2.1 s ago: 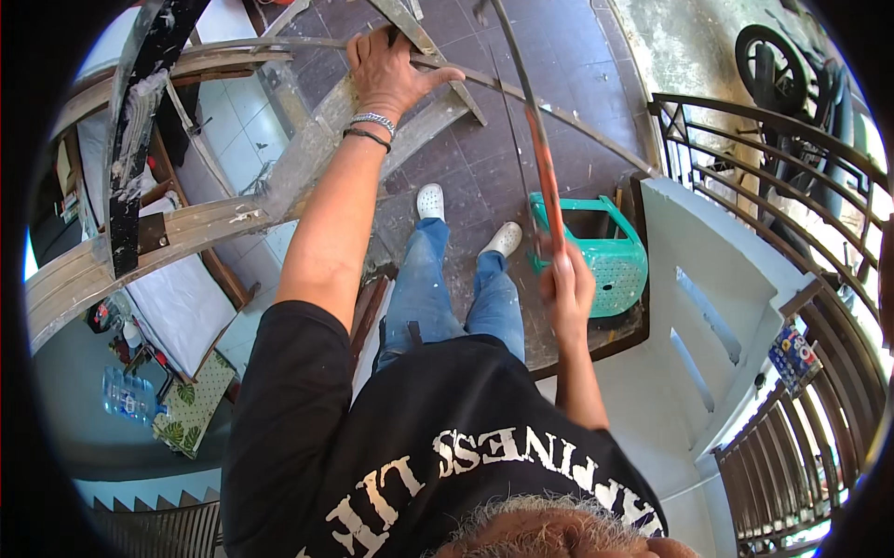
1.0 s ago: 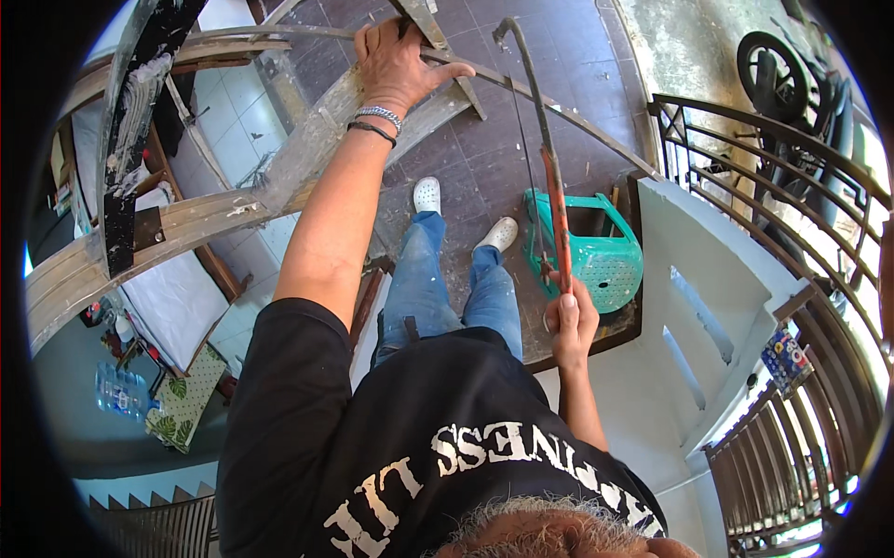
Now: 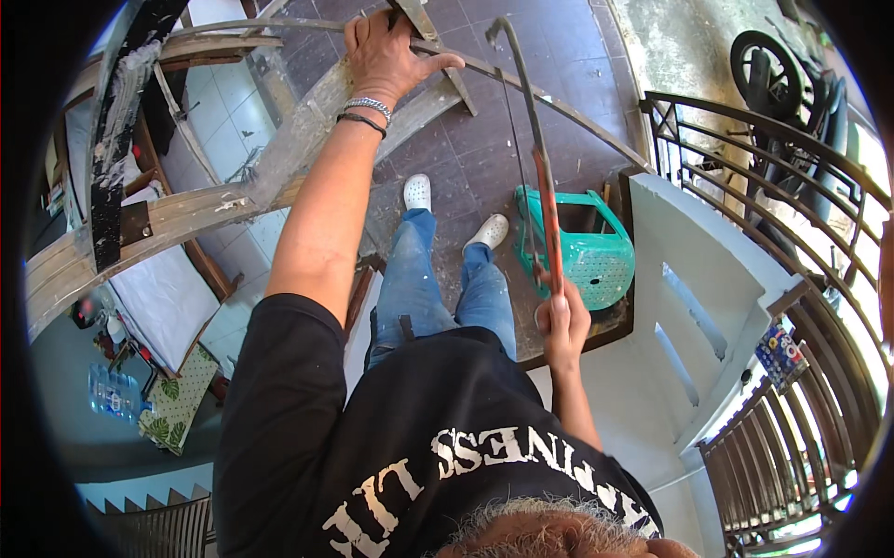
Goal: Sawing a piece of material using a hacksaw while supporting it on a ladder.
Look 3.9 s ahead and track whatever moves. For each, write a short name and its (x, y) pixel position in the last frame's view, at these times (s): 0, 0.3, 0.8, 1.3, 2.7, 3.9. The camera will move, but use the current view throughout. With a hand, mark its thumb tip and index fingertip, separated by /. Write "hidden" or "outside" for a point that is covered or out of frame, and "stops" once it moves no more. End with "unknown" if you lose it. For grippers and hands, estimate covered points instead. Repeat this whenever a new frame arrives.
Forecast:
orange-handled hacksaw: (541, 160) (528, 33) (521, 36) (521, 22) (549, 105) (529, 55)
left hand: (464, 67)/(417, 20) (468, 59)/(421, 20) (473, 61)/(426, 15) (472, 54)/(418, 4) (468, 50)/(412, 0) (470, 50)/outside
right hand: (561, 274)/(544, 255) (544, 127)/(524, 125) (542, 129)/(523, 122) (543, 111)/(522, 112) (558, 204)/(565, 169) (545, 127)/(542, 106)

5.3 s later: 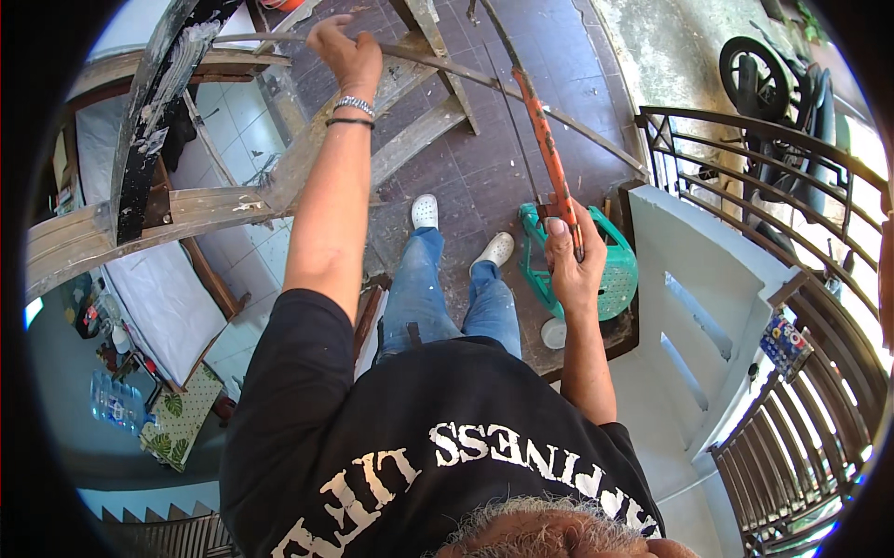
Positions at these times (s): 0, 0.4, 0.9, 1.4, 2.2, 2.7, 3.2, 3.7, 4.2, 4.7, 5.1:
orange-handled hacksaw: (538, 119) (546, 122) (542, 108) (522, 81) (520, 64) (488, 73) (462, 49) (461, 88) (468, 84) (472, 63) (477, 62)
long thin metal strip: (450, 67) (459, 68) (457, 72) (453, 82) (453, 94) (420, 95) (431, 83) (421, 90) (425, 83) (427, 67) (428, 64)
left hand: (369, 36)/(350, 14) (356, 30)/(307, 29) (336, 25)/(333, 38) (336, 35)/(335, 48) (337, 43)/(332, 57) (333, 60)/(324, 61) (334, 41)/(331, 52) (368, 71)/(355, 68) (381, 66)/(366, 59) (353, 24)/(348, 37) (373, 30)/(361, 28)
right hand: (553, 218)/(556, 196) (555, 221)/(559, 200) (555, 204)/(553, 184) (538, 165)/(538, 153) (521, 159)/(523, 149) (505, 165)/(511, 151) (473, 132)/(484, 120) (471, 204)/(484, 184) (471, 183)/(483, 162) (486, 166)/(495, 156) (488, 166)/(490, 159)

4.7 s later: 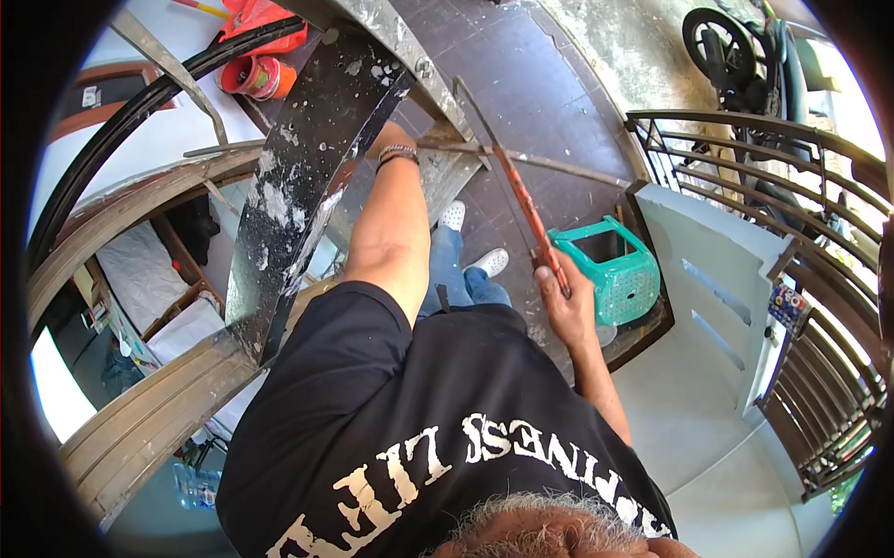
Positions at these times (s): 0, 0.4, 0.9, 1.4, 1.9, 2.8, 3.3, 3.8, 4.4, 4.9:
orange-handled hacksaw: (511, 174) (517, 175) (500, 164) (505, 166) (490, 134) (484, 113) (483, 129) (486, 140) (496, 199) (494, 183)
left hand: (370, 118)/(366, 128) (390, 120)/(377, 118) (409, 91)/(398, 92) (440, 144)/(411, 134) (444, 148)/(415, 137) (446, 147)/(419, 140) (443, 153)/(416, 145) (436, 145)/(409, 136) (432, 150)/(404, 142) (433, 151)/(405, 142)
right hand: (543, 262)/(545, 247) (546, 265)/(542, 251) (525, 259)/(528, 246) (527, 262)/(529, 250) (510, 228)/(512, 215) (504, 203)/(507, 191) (502, 222)/(505, 208) (502, 228)/(506, 210) (513, 276)/(515, 258) (516, 264)/(518, 243)

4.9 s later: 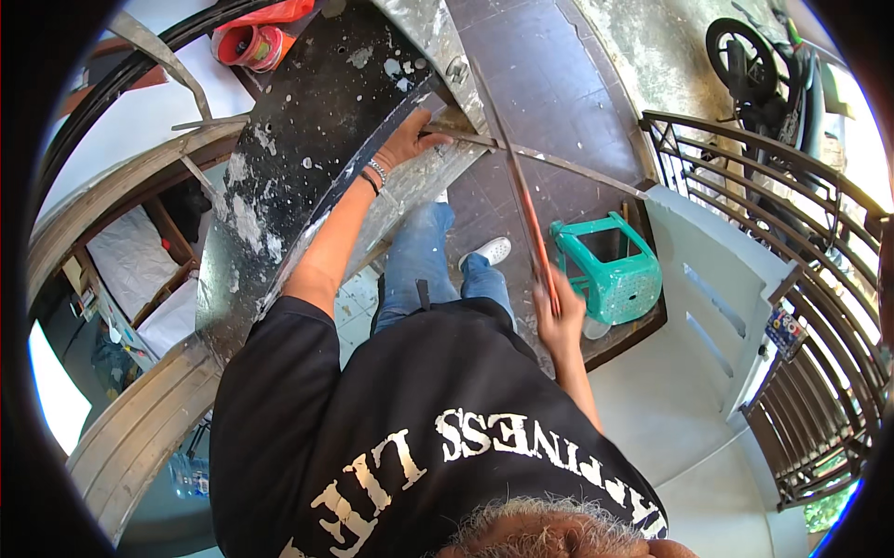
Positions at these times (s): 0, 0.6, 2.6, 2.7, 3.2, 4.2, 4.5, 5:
orange-handled hacksaw: (520, 184) (510, 100) (522, 195) (521, 174) (503, 123) (522, 220) (529, 212) (504, 114)
left hand: (454, 141)/(423, 128) (459, 138)/(425, 124) (449, 136)/(417, 122) (450, 137)/(420, 122) (454, 132)/(422, 120) (449, 133)/(414, 122) (445, 129)/(412, 116) (451, 124)/(417, 112)
right hand: (536, 272)/(540, 250) (521, 195)/(525, 176) (532, 268)/(534, 245) (534, 266)/(535, 243) (523, 222)/(526, 197) (536, 324)/(537, 305) (542, 324)/(545, 302) (519, 185)/(522, 172)

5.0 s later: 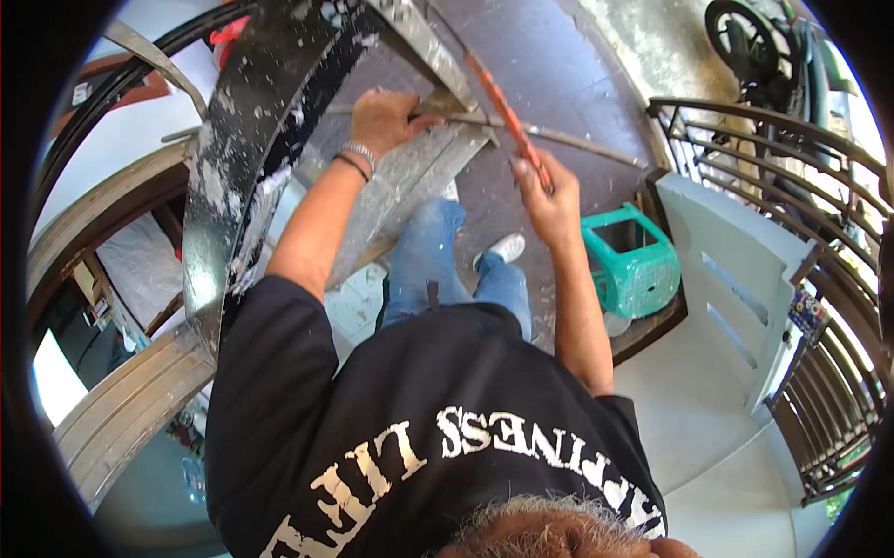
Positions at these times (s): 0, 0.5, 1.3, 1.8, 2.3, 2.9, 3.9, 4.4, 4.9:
orange-handled hacksaw: (494, 95) (479, 92) (474, 133) (489, 145) (507, 149) (497, 147) (490, 164) (458, 93) (483, 84)
long thin metal strip: (454, 117) (454, 114) (464, 130) (469, 124) (465, 124) (460, 131) (455, 139) (446, 130) (418, 132)
left hand: (443, 113)/(409, 106) (428, 76)/(420, 84) (421, 99)/(410, 92) (426, 94)/(414, 88) (430, 87)/(422, 83) (414, 96)/(407, 88) (412, 107)/(405, 94) (417, 98)/(405, 95) (366, 107)/(364, 97)
right hand: (518, 167)/(519, 154) (503, 179)/(505, 163) (510, 232)/(505, 220) (525, 248)/(521, 235) (548, 251)/(541, 240) (539, 258)/(534, 245) (535, 267)/(531, 251) (498, 186)/(497, 178) (512, 173)/(506, 166)

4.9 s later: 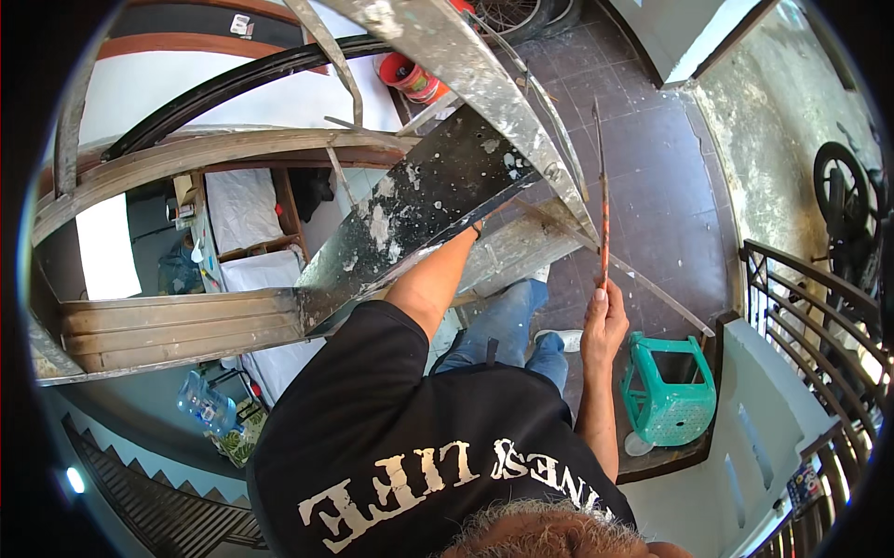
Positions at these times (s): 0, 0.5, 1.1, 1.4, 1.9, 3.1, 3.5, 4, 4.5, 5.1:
orange-handled hacksaw: (605, 202) (607, 195) (609, 202) (609, 230) (610, 224) (592, 283) (592, 242) (584, 195) (607, 198) (600, 200)
long thin metal strip: (538, 213) (555, 219) (562, 225) (554, 218) (553, 217) (562, 219) (559, 218) (566, 219) (563, 210) (565, 199)
left hand: (503, 173)/(504, 163) (523, 168)/(525, 158) (506, 160)/(507, 150) (510, 172)/(512, 162) (521, 170)/(511, 173) (501, 155)/(485, 164) (502, 155)/(489, 159) (501, 158)/(488, 164) (524, 154)/(519, 164) (515, 141)/(506, 147)
right hand: (600, 287)/(598, 279) (606, 291)/(604, 284) (604, 298)/(605, 291) (606, 323)/(605, 314) (606, 315)/(601, 310) (586, 373)/(589, 360) (587, 340)/(590, 327) (573, 278)/(583, 263) (600, 272)/(615, 245) (591, 264)/(607, 233)

